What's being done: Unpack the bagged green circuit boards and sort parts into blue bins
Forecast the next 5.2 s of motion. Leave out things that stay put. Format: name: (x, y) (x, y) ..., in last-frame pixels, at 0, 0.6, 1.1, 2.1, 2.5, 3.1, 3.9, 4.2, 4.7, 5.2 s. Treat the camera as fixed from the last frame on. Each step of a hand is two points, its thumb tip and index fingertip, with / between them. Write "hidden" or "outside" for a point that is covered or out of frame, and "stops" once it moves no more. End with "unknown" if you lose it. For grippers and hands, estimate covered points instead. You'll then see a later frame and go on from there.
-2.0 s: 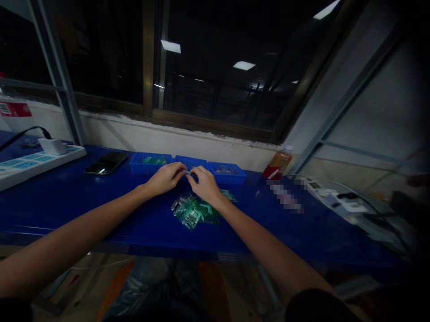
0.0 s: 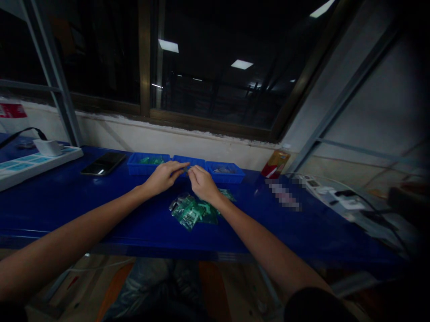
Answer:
small silver connector: (187, 169) (185, 170) (202, 168) hidden hidden hidden hidden hidden hidden hidden
small silver connector: hidden hidden hidden (180, 186) (178, 171) (184, 172) stops
left hand: (183, 172)/(190, 164) (184, 170)/(187, 170) (173, 202)/(178, 200) (177, 186)/(180, 186) (175, 172)/(180, 171) (182, 171)/(183, 171) stops
right hand: (189, 170)/(188, 178) (186, 175)/(185, 177) (203, 167)/(204, 168) (189, 171)/(192, 169) (187, 212)/(179, 177) (186, 179)/(186, 174) (188, 176)/(185, 168) (187, 175)/(184, 174) stops

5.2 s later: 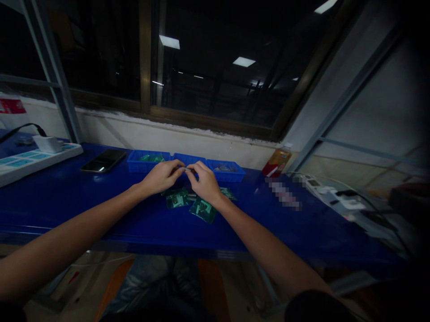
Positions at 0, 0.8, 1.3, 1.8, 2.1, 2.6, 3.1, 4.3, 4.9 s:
small silver connector: (185, 168) (197, 165) (202, 166) (201, 165) hidden hidden hidden hidden hidden
small silver connector: hidden (163, 189) (165, 186) (176, 175) (179, 174) (182, 171) (185, 168) (182, 175) (185, 170)
left hand: (183, 170)/(185, 169) (164, 194)/(171, 188) (164, 190)/(168, 187) (174, 176)/(176, 176) (177, 174)/(181, 172) (182, 171)/(183, 168) (180, 171)/(182, 169) (180, 169)/(181, 175) (182, 174)/(186, 170)
right hand: (187, 171)/(185, 171) (199, 165)/(199, 168) (204, 165)/(205, 169) (204, 165)/(204, 169) (204, 163)/(203, 166) (182, 177)/(182, 177) (184, 170)/(181, 174) (186, 174)/(186, 181) (188, 173)/(187, 177)

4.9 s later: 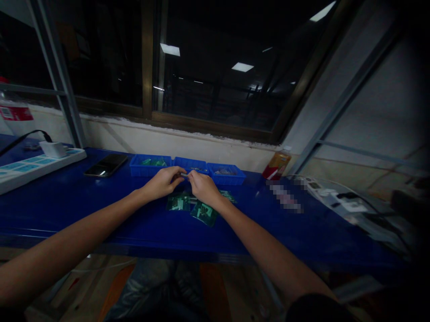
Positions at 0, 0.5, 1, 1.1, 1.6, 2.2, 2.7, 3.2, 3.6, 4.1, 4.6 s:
small silver connector: (185, 174) (186, 175) (203, 169) (203, 169) hidden hidden hidden hidden hidden hidden hidden
bagged green circuit board: (177, 203) (177, 203) (178, 190) (176, 180) (181, 169) (189, 169) (182, 169) (228, 165) (224, 172) stops
clear bag with small part: hidden hidden hidden hidden hidden hidden hidden hidden (184, 189) (190, 181) (186, 175)
left hand: (183, 178)/(187, 174) (184, 176)/(181, 185) (177, 191)/(178, 183) (178, 182)/(178, 175) (176, 171)/(178, 167) (182, 171)/(184, 170) (178, 166)/(176, 168) (182, 192)/(186, 191) (184, 190)/(184, 189) (187, 177)/(186, 177) (183, 176)/(184, 175)
right hand: (188, 177)/(188, 180) (187, 177)/(185, 176) (205, 169)/(206, 171) (205, 169)/(206, 169) (197, 172)/(199, 171) (191, 171)/(190, 170) (188, 178)/(188, 167) (227, 163)/(225, 160) (192, 174)/(191, 174) (186, 183)/(185, 182) (185, 174)/(186, 182)

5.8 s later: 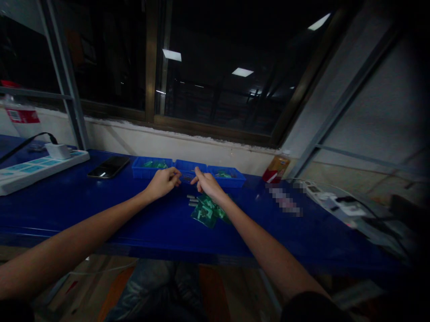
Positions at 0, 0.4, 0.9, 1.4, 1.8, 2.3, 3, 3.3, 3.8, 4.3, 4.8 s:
bagged green circuit board: (223, 174) (223, 174) (223, 174) (223, 174) (223, 174) (223, 174) (223, 174) (223, 174) (223, 174) (222, 165) (220, 155)
clear bag with small part: (178, 176) (189, 174) (186, 175) (186, 177) (186, 176) (185, 175) (186, 179) (187, 180) (230, 159) (226, 167) (222, 174)
left hand: (180, 176)/(181, 178) (182, 177)/(185, 172) (181, 177)/(181, 179) (184, 179)/(183, 180) (183, 179)/(181, 181) (183, 178)/(180, 183) (185, 180)/(182, 185) (183, 180)/(183, 185) (190, 200)/(191, 190) (188, 199)/(189, 195) (190, 190)/(190, 190)
right hand: (195, 169)/(193, 184) (193, 173)/(194, 175) (190, 178)/(189, 180) (189, 180)/(187, 179) (189, 180)/(190, 183) (189, 179)/(187, 180) (187, 181)/(188, 185) (187, 180)/(187, 184) (229, 162)/(228, 162) (221, 169)/(226, 168) (223, 156)/(223, 157)

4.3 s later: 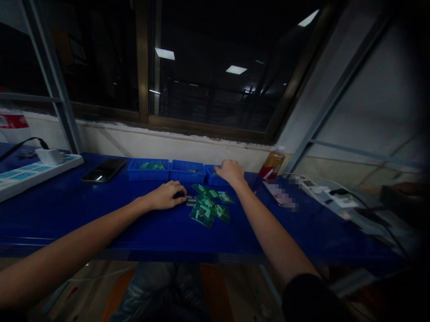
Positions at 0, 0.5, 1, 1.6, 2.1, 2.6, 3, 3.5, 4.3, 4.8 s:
bagged green circuit board: (219, 164) (217, 155) (166, 171) (133, 153) hidden hidden hidden hidden hidden hidden
bagged green circuit board: hidden hidden hidden hidden (200, 189) (188, 183) (178, 177) stops
left hand: (186, 199)/(188, 196) (188, 191)/(188, 190) (166, 162)/(163, 166) (136, 153)/(134, 151) (155, 163)/(150, 157) (181, 188)/(181, 188) (176, 167)/(180, 173) (182, 182)/(184, 178) (179, 175)/(176, 174) (180, 180)/(178, 179)
right hand: (218, 168)/(224, 167) (220, 156)/(220, 156) (180, 182)/(176, 175) (194, 181)/(191, 178) (201, 179)/(198, 176) (195, 185)/(196, 188) (185, 179)/(181, 180) (187, 172)/(185, 179) (188, 176)/(188, 171) (187, 177)/(185, 174)

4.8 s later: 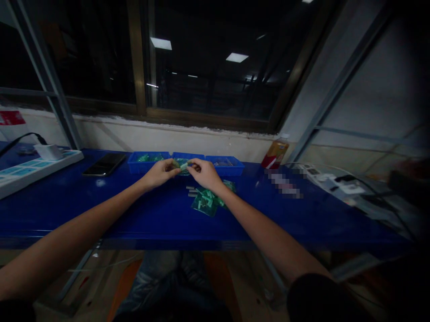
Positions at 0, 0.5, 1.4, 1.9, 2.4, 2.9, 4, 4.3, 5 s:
bagged green circuit board: (181, 166) (133, 147) (139, 153) (143, 156) stops
small silver connector: (191, 187) (191, 187) (191, 187) (186, 180) (187, 180) (183, 168) (182, 166) (184, 165) (187, 163)
left hand: (181, 169)/(179, 169) (139, 147)/(134, 148) (156, 153)/(150, 148) (182, 182)/(185, 179) (185, 185)/(185, 184) (180, 168)/(183, 170) (181, 167)/(180, 171) (182, 168)/(183, 167) (182, 167)/(182, 173)
right hand: (188, 167)/(185, 164) (187, 169)/(185, 169) (189, 184)/(190, 181) (188, 183)/(188, 182) (188, 179)/(185, 176) (186, 170)/(186, 173) (183, 170)/(183, 169) (186, 167)/(186, 170) (190, 164)/(190, 167)

